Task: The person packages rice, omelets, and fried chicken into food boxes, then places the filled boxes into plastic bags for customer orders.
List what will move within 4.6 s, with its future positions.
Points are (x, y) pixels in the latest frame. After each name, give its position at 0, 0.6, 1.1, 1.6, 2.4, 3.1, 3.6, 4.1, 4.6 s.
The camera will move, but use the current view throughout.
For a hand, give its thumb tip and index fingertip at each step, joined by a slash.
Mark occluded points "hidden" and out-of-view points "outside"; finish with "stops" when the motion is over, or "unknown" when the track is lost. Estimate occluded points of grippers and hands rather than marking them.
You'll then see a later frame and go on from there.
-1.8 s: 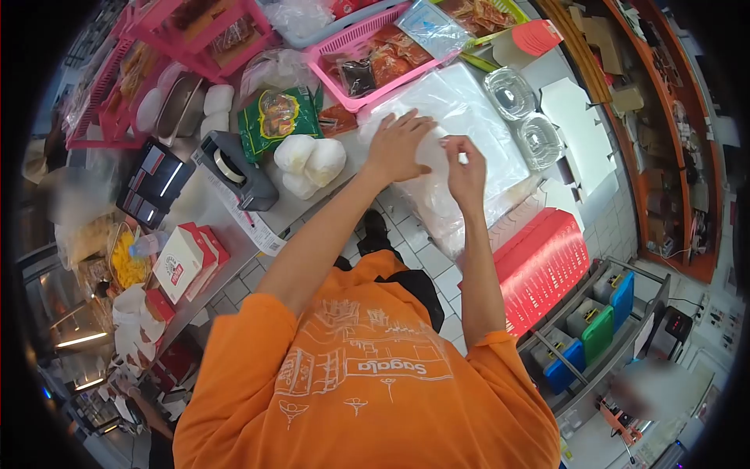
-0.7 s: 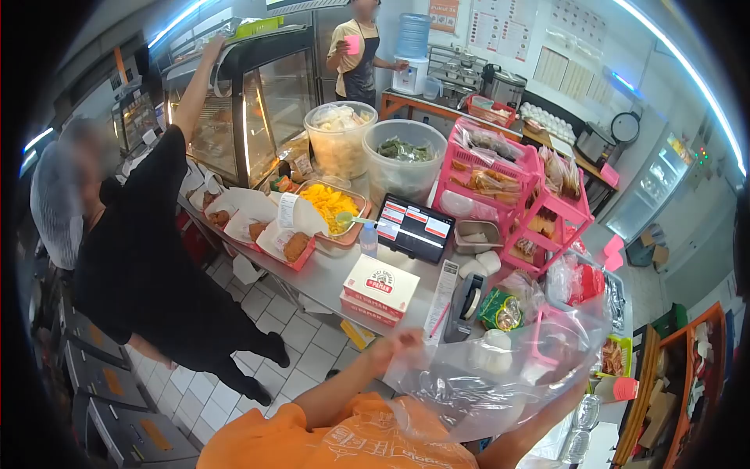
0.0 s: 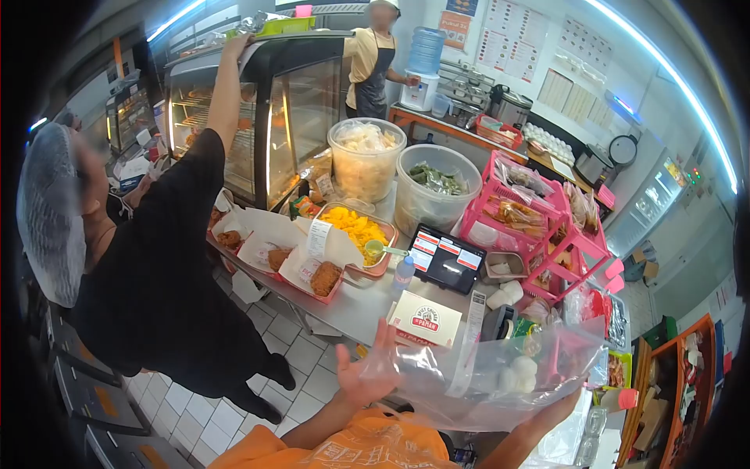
clear plastic bag: (486, 378) (504, 378) (491, 376) (519, 373) (466, 374) (429, 376) (414, 378) (422, 381) (423, 375)
left hand: (346, 358)/(394, 330) (414, 426)/(437, 399) (403, 364)/(418, 369) (341, 362)/(338, 355) (386, 376)/(404, 375) (367, 372)/(373, 376) (361, 376)/(353, 377) (359, 374)/(350, 382) (363, 377)/(372, 377)
right hand: (582, 377)/(577, 359) (568, 354)/(574, 340) (584, 367)/(577, 349) (619, 387)/(613, 375) (553, 345)/(567, 343) (518, 334)/(517, 325) (494, 339)/(494, 326) (495, 359)/(488, 356) (491, 357)/(495, 351)

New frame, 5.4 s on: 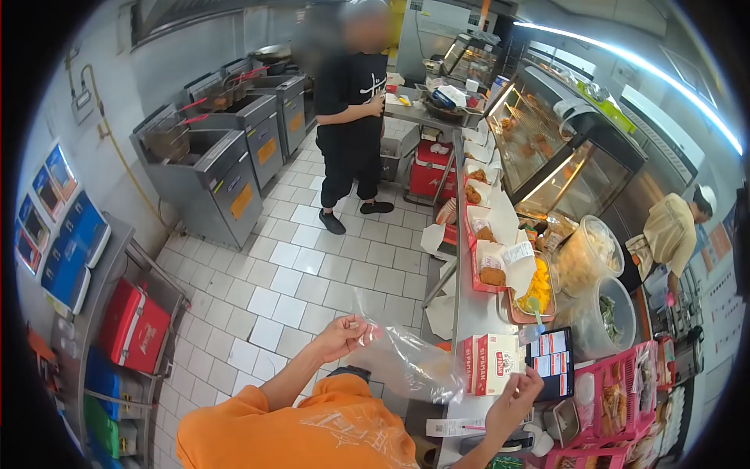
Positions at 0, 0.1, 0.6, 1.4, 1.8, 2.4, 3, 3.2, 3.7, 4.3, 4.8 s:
clear plastic bag: (408, 358) (395, 349) (388, 328) (424, 345) (427, 341) (421, 347) (413, 361) (415, 360) (423, 360) (454, 365) (463, 326)
left hand: (368, 327)/(371, 326) (368, 326)/(372, 324) (407, 332)/(408, 328) (436, 320)/(440, 323) (442, 314)/(440, 315) (435, 318)/(431, 319) (427, 334)/(426, 333) (426, 327)/(423, 324) (426, 369)/(430, 354) (432, 350)/(434, 337) (431, 291)/(435, 275)
right hand: (511, 377)/(521, 371) (501, 370)/(509, 361) (405, 347)/(429, 327) (460, 349)/(462, 342) (450, 356)/(454, 345) (443, 359)/(439, 357) (437, 373)/(437, 371) (436, 370)/(440, 369) (430, 366)/(430, 364) (479, 390)/(485, 388) (488, 347)/(503, 339)

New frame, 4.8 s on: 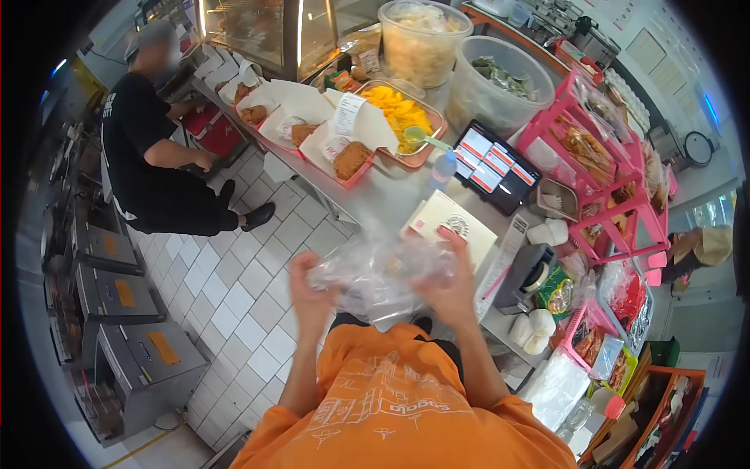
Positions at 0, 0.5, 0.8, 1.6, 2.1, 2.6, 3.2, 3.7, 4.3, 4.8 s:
clear plastic bag: (381, 276) (325, 209) (341, 214) (295, 205) (333, 154) (353, 202) (362, 181) (361, 179) (370, 179) (411, 192)
red and white food box: (452, 232) (452, 232) (452, 232) (444, 225) (340, 142) (365, 213) (374, 196) (374, 196) hidden hidden
red and white food box: (415, 223) (415, 223) (415, 223) (415, 223) (415, 223) (415, 223) (415, 223) (507, 236) (398, 200) (427, 240)
left hand: (317, 277)/(301, 259) (278, 225)/(269, 206) (302, 199)/(297, 183) (277, 174)/(286, 167) (264, 227)/(268, 217) (305, 172)/(312, 149) (321, 157)/(321, 152) (308, 178)/(320, 153) (329, 181)/(335, 163) (366, 178)/(388, 135)
right hand: (428, 269)/(433, 248) (406, 208)/(411, 190) (417, 219)/(423, 191) (434, 243)/(442, 188) (372, 118)/(347, 117) (372, 209)/(385, 220) (416, 224)/(425, 200) (495, 244)/(514, 189) (376, 210)/(374, 166) (467, 226)/(459, 204)

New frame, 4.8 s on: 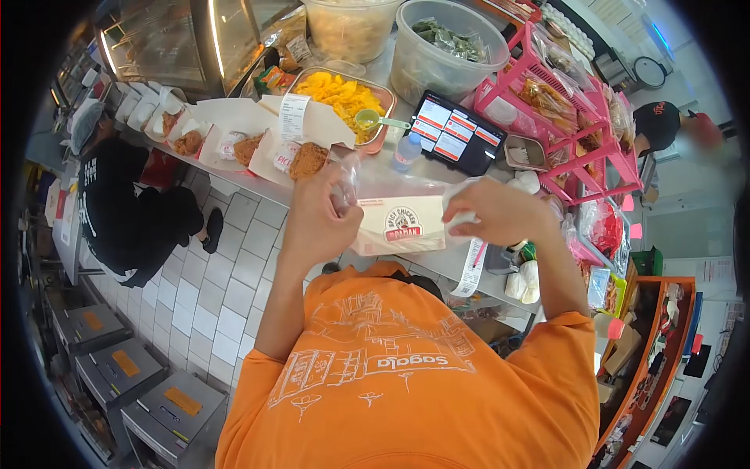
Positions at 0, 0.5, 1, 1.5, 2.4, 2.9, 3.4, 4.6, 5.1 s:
clear plastic bag: (398, 209) (395, 209) (413, 207) (447, 204) (446, 201) (469, 193) (460, 205) (423, 199) (426, 202)
red and white food box: (401, 225) (401, 225) (401, 225) (401, 225) (401, 225) (401, 225) (401, 225) (411, 214) (431, 215)
small water bottle with blue cap: (407, 152) (408, 139) (408, 164) (408, 197) (408, 197) hidden hidden (373, 201) hidden
left hand: (348, 209)/(360, 153) (341, 233)/(350, 183) (346, 222)/(360, 185) (372, 194)/(373, 166) (385, 206)/(383, 172) (400, 233)/(411, 217) (397, 229)/(402, 211) (367, 220)/(360, 172) (417, 227)/(419, 193)
right hand: (462, 228)/(447, 204) (409, 149)/(410, 129) (335, 218)/(331, 200) (555, 216)/(553, 209) (620, 225)/(620, 215) (397, 246)/(390, 237) (394, 220)/(390, 212) (484, 246)/(490, 177) (394, 213)/(402, 188)

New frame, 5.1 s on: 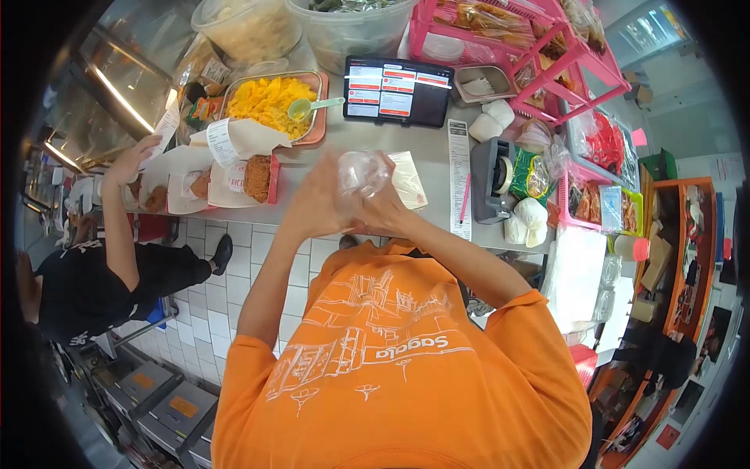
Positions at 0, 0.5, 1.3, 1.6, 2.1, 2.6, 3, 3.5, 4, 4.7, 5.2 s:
clear plastic bag: (369, 178) (383, 177) (414, 110) (352, 167) (426, 147) (390, 179) (390, 178) (383, 186) (383, 194) (379, 180) (381, 181)
red and white food box: hidden hidden (443, 157) (409, 167) (455, 188) hidden hidden hidden hidden hidden hidden
red and white food box: (398, 182) (402, 178) (410, 96) (372, 140) (432, 132) (377, 183) (380, 194) stops
small water bottle with blue cap: hidden hidden hidden (354, 266) (350, 172) (430, 190) (431, 179) stops
thin white cable tie: hidden hidden hidden hidden hidden hidden (452, 90) (383, 166) stops
left hand: (366, 208)/(357, 172) (379, 207)/(378, 174) (341, 59)/(354, 25) (312, 87)/(324, 53) (367, 142)/(392, 126) (378, 179)/(359, 187) (375, 185)/(378, 176) (366, 171)/(365, 165) (376, 187)/(386, 182) (378, 175)/(377, 167) (376, 177)/(376, 169)
right hand: (340, 201)/(341, 172) (336, 180)/(342, 147) (451, 156)/(486, 92) (407, 209)/(460, 167) (492, 72)/(469, 78) (484, 76)/(483, 75) (472, 104)/(469, 102) (385, 179)/(383, 174) (386, 181)/(385, 170) (386, 172)/(389, 169) (385, 178)/(387, 174)

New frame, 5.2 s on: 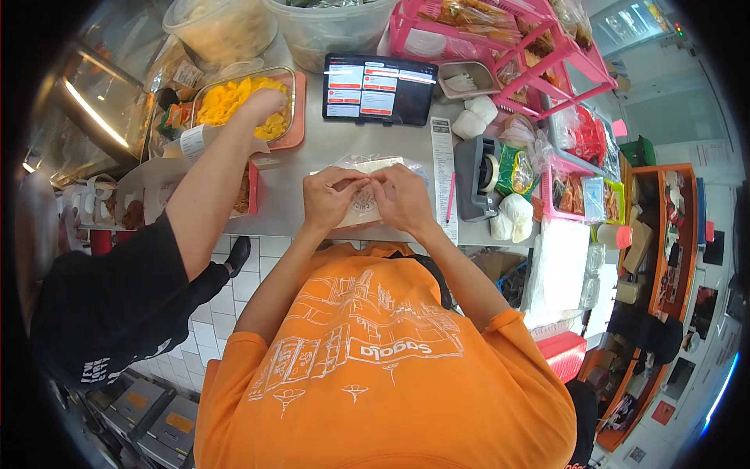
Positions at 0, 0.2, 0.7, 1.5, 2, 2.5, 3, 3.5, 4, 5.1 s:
clear plastic bag: (369, 188) (374, 187) (380, 170) (357, 158) (357, 158) (357, 158) (357, 158) (351, 168) (359, 173) (353, 170)
red and white food box: (363, 197) (363, 197) (375, 171) (372, 158) (372, 158) (372, 158) (372, 158) (363, 158) (367, 167) (355, 171)
small water bottle with blue cap: (419, 183) (419, 183) (403, 156) hidden hidden hidden (390, 143) (390, 142) (384, 136) (382, 138)
long paper receipt: (444, 178) (444, 178) (444, 178) (464, 155) (435, 191) (431, 192) (369, 187) (361, 185) (374, 187) (364, 201)
left hand: (363, 183)/(363, 174) (363, 188)/(364, 182) (379, 196)/(371, 154) (459, 153)/(451, 122) (427, 189)/(440, 178) (431, 187)/(448, 165) (343, 196)/(349, 184) (331, 193)/(343, 172) (344, 209)/(360, 181) (340, 231)/(371, 178)
right hand: (372, 183)/(374, 179) (379, 174)/(378, 174) (481, 201)/(497, 201) (473, 220)/(473, 226) (478, 220)/(470, 224) (515, 195)/(496, 175) (424, 138)/(418, 140) (403, 138)/(405, 136) (453, 147)/(454, 147) (377, 198)/(383, 217)

